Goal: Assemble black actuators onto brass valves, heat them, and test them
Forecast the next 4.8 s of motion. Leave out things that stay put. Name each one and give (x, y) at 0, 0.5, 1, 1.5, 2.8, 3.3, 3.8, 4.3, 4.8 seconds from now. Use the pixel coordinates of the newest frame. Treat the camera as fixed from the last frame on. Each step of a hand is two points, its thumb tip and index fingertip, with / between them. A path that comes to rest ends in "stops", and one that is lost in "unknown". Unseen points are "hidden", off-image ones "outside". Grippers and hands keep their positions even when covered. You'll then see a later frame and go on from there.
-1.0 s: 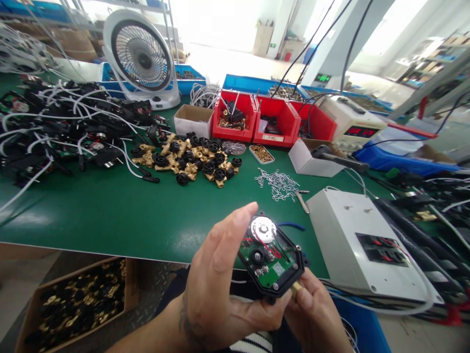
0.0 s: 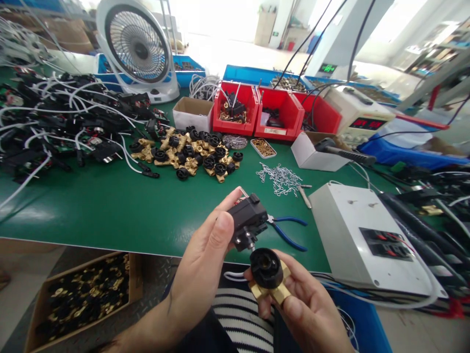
black actuator with white cable: (247, 220) (262, 227) (271, 224) (281, 228) (247, 211) (247, 212) (247, 211) (262, 221) (271, 232)
brass valve with black collar: (269, 282) (271, 280) (276, 257) (295, 272) (254, 228) (255, 229) (255, 229) (270, 250) (283, 267)
silver cotter pin: hidden hidden hidden hidden hidden hidden (274, 163) (283, 226) (280, 238)
left hand: (222, 215)/(236, 192) (252, 239)/(256, 196) (284, 271)/(263, 196) (286, 275)/(270, 211) (253, 233)/(240, 203) (253, 233)/(240, 203) (253, 234)/(242, 204) (269, 255)/(255, 206) (280, 270)/(269, 211)
right hand: (287, 296)/(262, 254) (288, 285)/(263, 252) (283, 253)/(268, 234) unknown

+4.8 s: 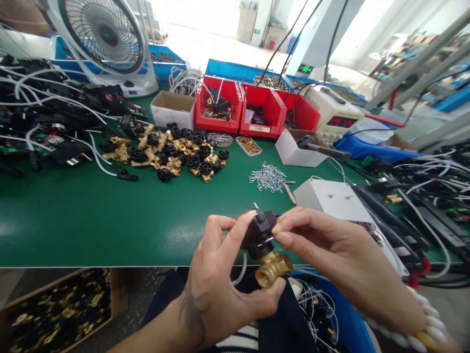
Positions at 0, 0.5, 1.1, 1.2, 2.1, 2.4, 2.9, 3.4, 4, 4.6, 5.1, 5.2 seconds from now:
black actuator with white cable: (259, 233) (250, 231) (244, 214) (244, 214) (244, 216) (244, 215) (244, 216) (237, 216) (243, 214) (243, 220) stops
brass valve with black collar: (272, 269) (260, 262) (250, 233) (250, 234) (250, 237) (249, 237) (248, 237) (245, 236) (248, 236) (250, 243) (252, 246) (252, 246)
silver cotter pin: (269, 239) (257, 237) hidden hidden hidden hidden hidden hidden hidden hidden hidden hidden
dark grey mallet: (316, 147) (316, 147) (316, 143) (331, 132) (456, 183) (387, 189) (384, 200) (281, 223) (274, 212) (267, 200) (265, 197) (252, 194)
left hand: (269, 271)/(257, 212) (260, 265)/(253, 214) (250, 239)/(237, 202) (250, 240)/(238, 202) (250, 241)/(240, 202) (249, 242)/(240, 204) (249, 242)/(241, 204) (247, 241)/(240, 204) (248, 241)/(240, 204) (251, 249)/(246, 209) stops
right hand: (277, 236)/(274, 238) (263, 233)/(262, 239) (317, 150)/(323, 152) (337, 149)/(338, 151) (438, 247)/(381, 267) (367, 251)/(356, 279) (359, 253)/(346, 274) (317, 260)/(329, 285) unknown

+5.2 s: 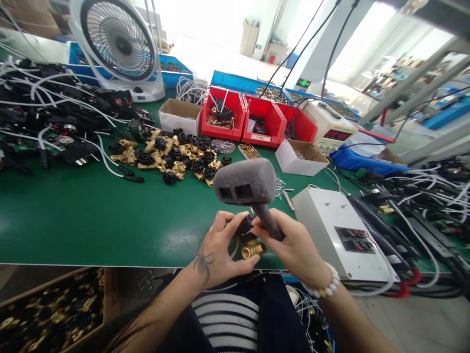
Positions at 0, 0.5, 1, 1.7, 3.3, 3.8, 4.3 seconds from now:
dark grey mallet: (255, 200) (373, 205) (381, 200) (393, 194) (305, 223) (304, 226) (362, 214)
right hand: (255, 227)/(255, 228) (368, 244)/(339, 258) unknown

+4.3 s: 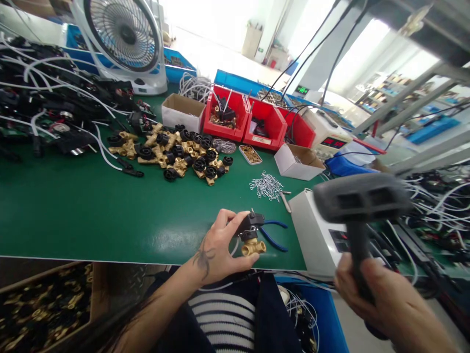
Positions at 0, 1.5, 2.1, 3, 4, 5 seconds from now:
black actuator with white cable: (250, 225) (249, 229) (251, 234) (250, 227) stops
dark grey mallet: (358, 218) (265, 209) (235, 220) (287, 239) (389, 234) (369, 238)
left hand: (254, 254)/(250, 214) (255, 256)/(253, 218) (259, 259)/(259, 219) (256, 253)/(251, 214) stops
right hand: (337, 256)/(338, 295) (266, 233)/(262, 234) (267, 236)/(256, 235) (314, 261)/(323, 281) (333, 260)/(331, 276) (330, 255)/(330, 271)

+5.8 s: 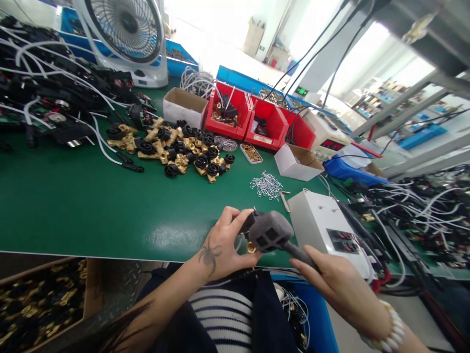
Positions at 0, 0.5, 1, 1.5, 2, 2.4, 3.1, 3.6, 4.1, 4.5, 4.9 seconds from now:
black actuator with white cable: (249, 224) (255, 225) (248, 225) (255, 225) (248, 224) (249, 226) (255, 225) (248, 222) (255, 224) (256, 224) (260, 227)
brass valve with black collar: (254, 246) (260, 246) (254, 247) (259, 246) (255, 246) (254, 248) (258, 247) (255, 245) (259, 247) (261, 247) (265, 252)
dark grey mallet: (281, 241) (361, 238) (282, 239) (349, 241) (281, 235) (287, 243) (317, 238) (281, 235) (313, 234) (304, 212) (268, 210)
left hand: (259, 251)/(257, 212) (260, 253)/(257, 214) (259, 253)/(257, 213) (259, 253)/(256, 213) (260, 252)/(257, 213) (258, 254)/(256, 213) (260, 252)/(257, 213) (259, 252)/(258, 213) (259, 252)/(257, 214) (262, 254)/(251, 224) (264, 256)/(256, 240)
right hand: (300, 263)/(314, 277) (322, 252)/(330, 271) (302, 257)/(314, 269) (317, 249)/(328, 268) (297, 254)/(310, 263) (297, 256)/(308, 266) (310, 251)/(317, 262) (293, 252)/(304, 261) (308, 248)/(316, 261) (284, 237)/(279, 219) (262, 237)/(255, 216)

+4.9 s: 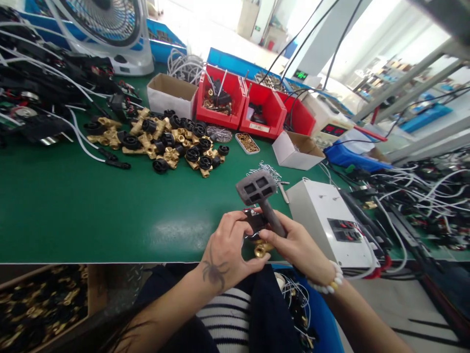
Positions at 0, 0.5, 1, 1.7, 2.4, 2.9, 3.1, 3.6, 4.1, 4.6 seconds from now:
dark grey mallet: (264, 203) (273, 200) (353, 228) (332, 228) (289, 232) (312, 227) (287, 234) (323, 226) (286, 236) (313, 231)
left hand: (262, 251)/(253, 235) (260, 247)/(250, 234) (260, 247)/(248, 233) (258, 247)/(247, 233) (258, 246)/(245, 233) stops
right hand: (258, 232)/(252, 210) (286, 223)/(278, 223) (337, 242)/(333, 266) (326, 242)/(325, 264) (313, 244)/(320, 266) (317, 244)/(326, 266) (313, 245)/(318, 266) (319, 241)/(327, 264) (308, 243)/(311, 262) (312, 243)/(321, 265)

